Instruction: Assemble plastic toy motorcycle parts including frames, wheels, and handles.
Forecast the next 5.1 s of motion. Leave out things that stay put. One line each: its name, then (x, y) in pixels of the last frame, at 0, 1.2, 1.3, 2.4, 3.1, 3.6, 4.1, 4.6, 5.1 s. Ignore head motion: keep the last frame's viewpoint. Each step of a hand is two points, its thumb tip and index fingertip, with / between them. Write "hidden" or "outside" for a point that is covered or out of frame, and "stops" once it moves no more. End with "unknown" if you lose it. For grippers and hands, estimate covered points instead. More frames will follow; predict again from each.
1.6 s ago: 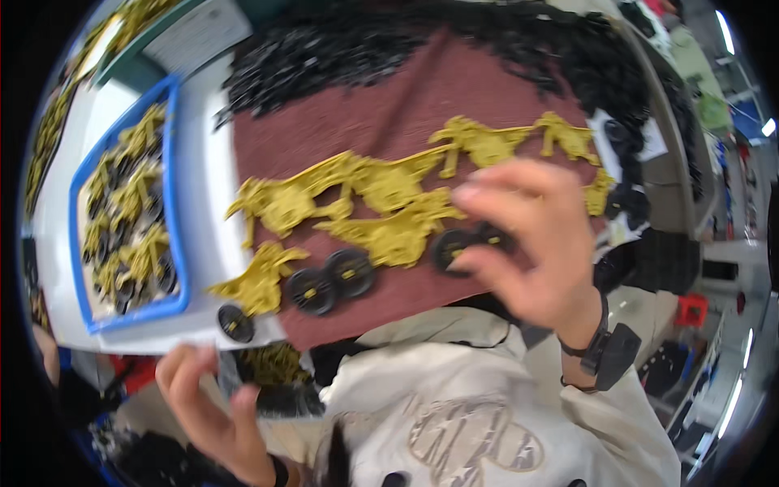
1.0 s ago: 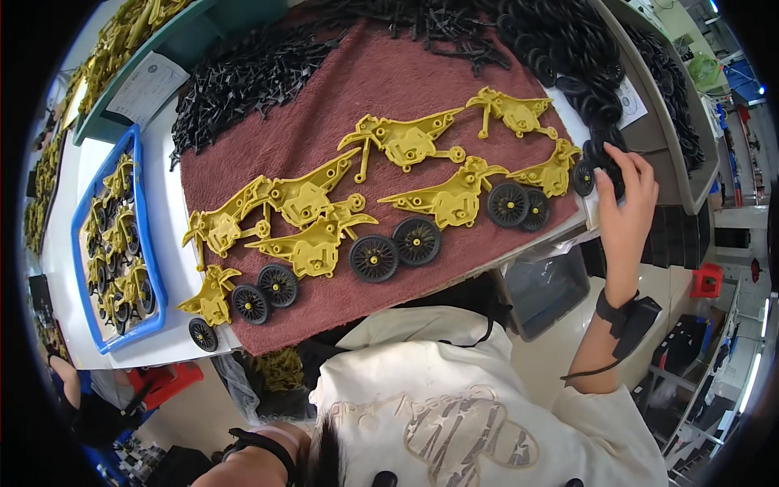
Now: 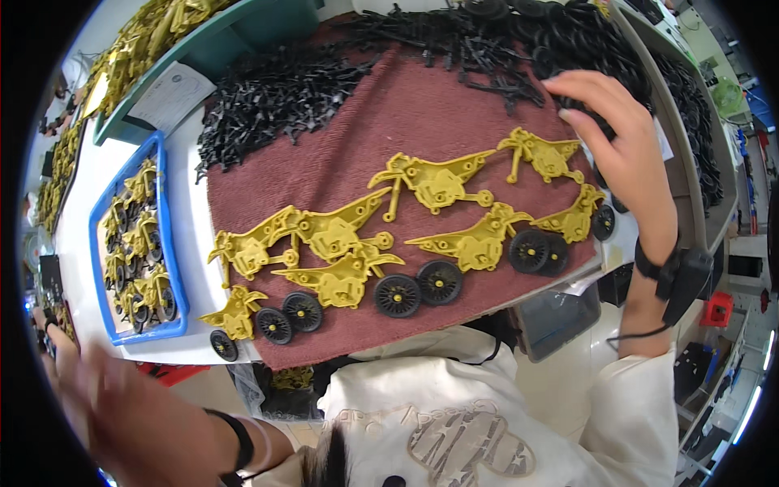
black toy handlebar: hidden (546, 215) (545, 219) (379, 307) (414, 256) (396, 271) (437, 243) (388, 219) (355, 246)
small black kickstand: hidden hidden hidden (333, 326) (357, 354) (368, 323) (375, 315) hidden hidden
right hand: (570, 108)/(558, 85) (511, 236)/(501, 196) (506, 238)/(497, 202) (361, 328)/(352, 306) (421, 254)/(391, 246) (412, 268)/(380, 259) (446, 242)/(408, 234) (398, 238)/(372, 210) (332, 239)/(335, 213)

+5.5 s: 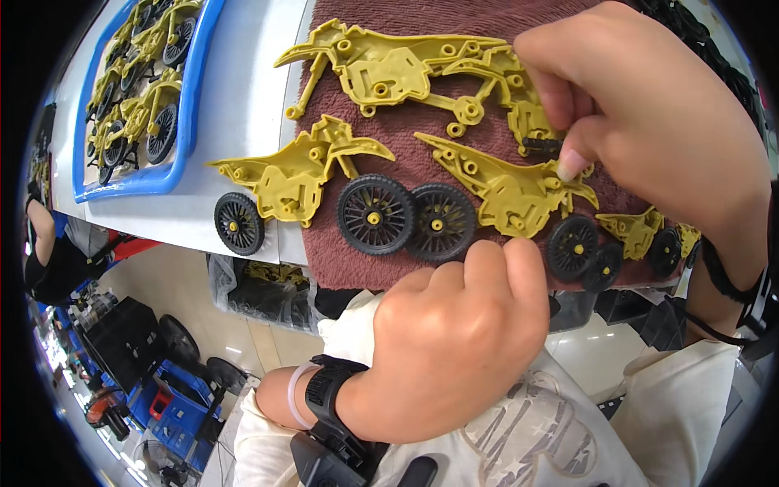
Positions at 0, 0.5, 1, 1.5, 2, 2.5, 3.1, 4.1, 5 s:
yellow motorcycle body half: (517, 196) (517, 196) (517, 196) hidden hidden hidden (558, 232) (557, 255) (617, 226)
yellow motorcycle half with fork: (526, 110) (526, 110) (566, 62) (558, 206) (543, 208) (544, 207) (556, 249) (539, 269) (615, 243)
black spoked wheel: (438, 223) (438, 223) (438, 223) hidden hidden hidden hidden hidden (639, 224)
black toy handlebar: (544, 146) (555, 148) (575, 152) (575, 152) (575, 152) (570, 147) (623, 192) (708, 277) hidden
small black kickstand: hidden hidden hidden (527, 275) (527, 275) (518, 262) hidden hidden (572, 272)
left hand: (494, 275)/(490, 290) (514, 267)/(501, 283) (523, 266)/(493, 286) (525, 286)/(529, 115) (467, 235)/(507, 155) (477, 242)/(497, 161) (496, 287)/(501, 181) (596, 343)/(535, 201) (542, 282)/(543, 203)
right hand: (558, 130)/(558, 78) (550, 136)/(571, 67) (547, 77)/(530, 6) (591, 291)/(610, 228) (567, 231)/(577, 177) (562, 233)/(590, 185) (565, 289)/(689, 181) (592, 385)/(646, 227) (578, 288)/(617, 177)

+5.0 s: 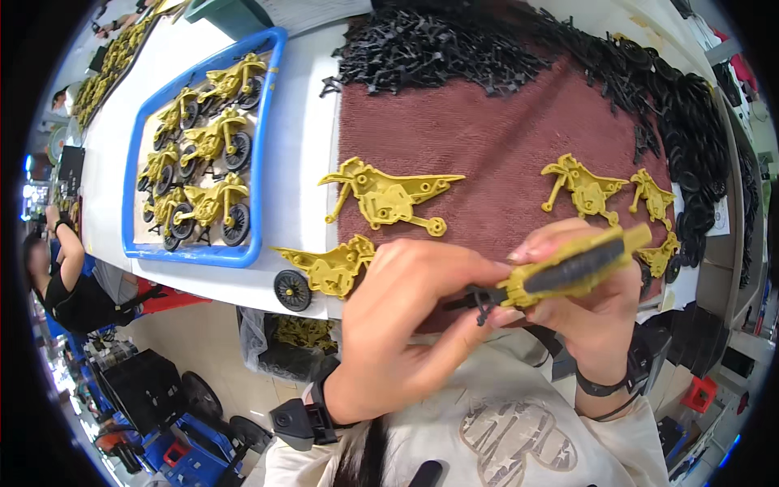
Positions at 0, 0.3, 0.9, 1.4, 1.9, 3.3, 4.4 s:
yellow motorcycle body half: (562, 270) (468, 267) (139, 217) (153, 208) stops
yellow motorcycle body half: (582, 272) (582, 272) (582, 272) (582, 272) (556, 260) (512, 264) (512, 264)
yellow motorcycle half with fork: (567, 282) (473, 275) (138, 218) (153, 208) stops
black spoked wheel: (577, 265) (419, 240) (131, 212) hidden hidden hidden hidden
black spoked wheel: (570, 302) (570, 302) (570, 302) (570, 302) (530, 293) (510, 279) (510, 279)
left hand: (494, 316)/(481, 270) (413, 314)/(385, 262) (131, 220)/(134, 237) (126, 206)/(116, 220) (136, 192)/(135, 172) (424, 91)/(418, 73) (491, 332)/(487, 323)
right hand: (524, 318)/(538, 242) (492, 343)/(539, 238) (561, 272)/(591, 200) (597, 283)/(604, 262) (550, 307)/(557, 270) (542, 74)/(541, 51) (574, 279)/(574, 251)

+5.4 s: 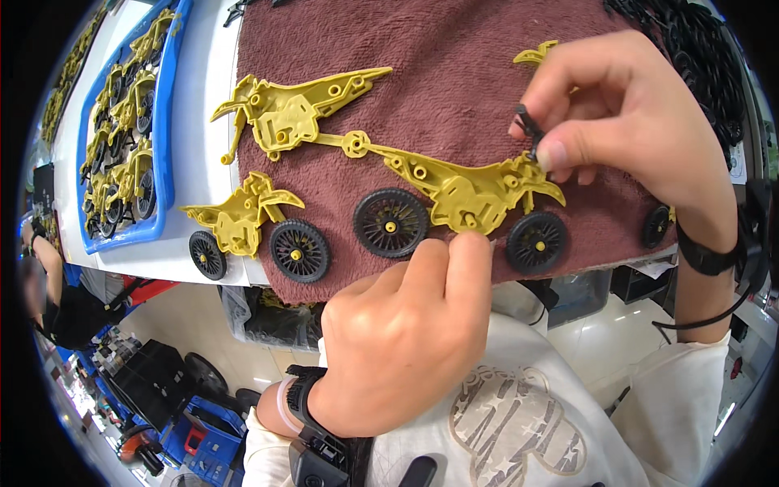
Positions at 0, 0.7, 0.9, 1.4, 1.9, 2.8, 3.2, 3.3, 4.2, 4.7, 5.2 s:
yellow motorcycle body half: (471, 196) (471, 196) (471, 196) (471, 196) hidden hidden (498, 220) (500, 232) (491, 240) (483, 233) (470, 207)
yellow motorcycle half with fork: (539, 55) (565, 66) (572, 69) (587, 77) (566, 226) (495, 194) (485, 224) (488, 235) (506, 258) (493, 241) (477, 216)
black toy handlebar: (529, 127) (511, 143) (519, 143) (520, 129) (520, 129) (534, 142) (544, 172) (547, 185) (615, 260) (592, 253) (575, 231)
small black kickstand: (470, 226) (472, 236) (473, 239) (474, 247) (477, 252) (480, 262) hidden hidden hidden hidden hidden
left hand: (462, 260)/(449, 273) (455, 268)/(453, 275) (463, 271)/(459, 284) (453, 280)/(420, 283) (445, 228)/(481, 128) (418, 238)/(445, 155) (438, 266)/(420, 176) (450, 277)/(417, 202) (504, 324)/(452, 201) (499, 287)/(443, 184) (477, 253)/(435, 159)
right hand: (545, 149)/(537, 113) (500, 163)/(501, 137) (533, 141)/(523, 104) (588, 70)/(579, 24) (591, 338)/(615, 206) (516, 222)/(545, 170) (515, 250)/(603, 144) (514, 250)/(591, 112) (551, 362)/(593, 202) (518, 305)/(561, 183) (514, 282)/(541, 154)

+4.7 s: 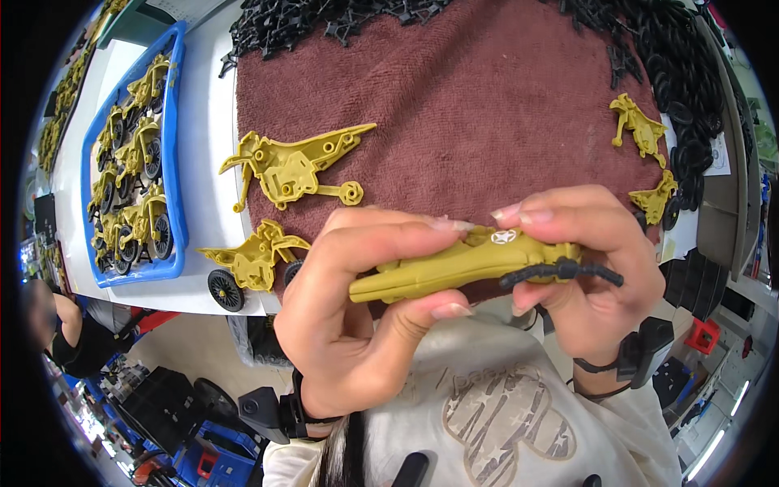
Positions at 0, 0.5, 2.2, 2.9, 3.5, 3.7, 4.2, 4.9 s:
yellow motorcycle body half: (469, 258) (456, 237) (571, 289) (543, 291) (307, 218) (57, 205) (107, 186) (91, 193)
yellow motorcycle body half: (252, 262) (252, 262) (252, 262) (252, 262) (252, 262) (252, 262) (252, 262) (271, 265)
yellow motorcycle half with fork: (469, 273) (456, 251) (573, 302) (541, 302) (321, 234) (57, 206) (107, 186) (91, 193)
black spoked wheel: hidden hidden (618, 349) (497, 342) (245, 223) (50, 223) hidden hidden
black spoked wheel: hidden hidden hidden hidden hidden (81, 212) (118, 190) hidden
black toy handlebar: (564, 270) (548, 251) hidden hidden (443, 251) (61, 167) hidden hidden
left hand: (477, 308)/(428, 227) (457, 282)/(419, 206) (471, 299)/(486, 271) (474, 292)/(484, 260) (287, 299)/(208, 205) (47, 208)/(40, 213) (104, 199)/(100, 206) (286, 322)/(265, 227)
right hand: (496, 321)/(526, 218) (492, 302)/(510, 193) (487, 345)/(507, 255) (536, 381)/(548, 272) (596, 374)/(570, 162) (599, 244)/(584, 150) (528, 213)/(530, 176) (528, 248)/(528, 222)

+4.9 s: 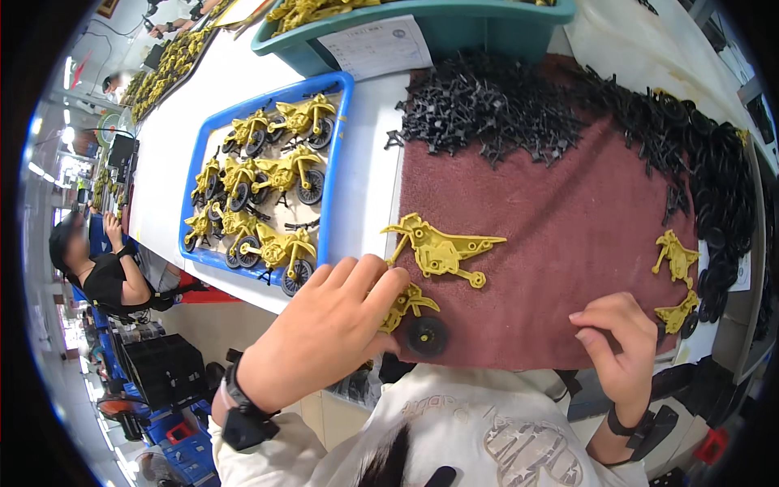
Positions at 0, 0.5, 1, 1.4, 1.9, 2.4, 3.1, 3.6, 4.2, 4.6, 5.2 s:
yellow motorcycle body half: (400, 308) (505, 311) (505, 311) (505, 311) (505, 311) (505, 311) (505, 311) (505, 311) (505, 311) (505, 311) hidden
yellow motorcycle half with fork: (437, 252) (437, 252) (437, 252) (437, 252) (437, 252) (437, 252) (437, 252) (437, 252) (437, 252) (414, 232) (498, 324)
black spoked wheel: (425, 337) (541, 330) (541, 330) (541, 330) (541, 330) (541, 330) (541, 330) (541, 330) (541, 330) (541, 330) hidden
black toy handlebar: hidden hidden hidden hidden (671, 162) (590, 285) (558, 304) (519, 280) (489, 293) (496, 296) (496, 296)
small black kickstand: hidden hidden hidden hidden hidden (500, 356) (487, 337) (495, 329) hidden hidden hidden
left hand: (390, 351)/(402, 279) (514, 299)/(523, 239) (490, 152)/(494, 135) (469, 134)/(484, 121) (439, 286)/(435, 277) (492, 364)/(484, 358) (482, 347)/(466, 359) (486, 345)/(478, 355) (491, 343)/(479, 354) (498, 354)/(480, 353) (468, 347)/(474, 280)
right hand: (576, 336)/(581, 319) (603, 339)/(608, 322) (672, 180)/(673, 164) (650, 159)/(650, 135) (684, 168)/(670, 150) (594, 299)/(591, 284) (563, 318)/(559, 303) (502, 286)/(524, 268) (506, 288)/(530, 267) (456, 228)/(419, 217) (522, 359)/(520, 322)

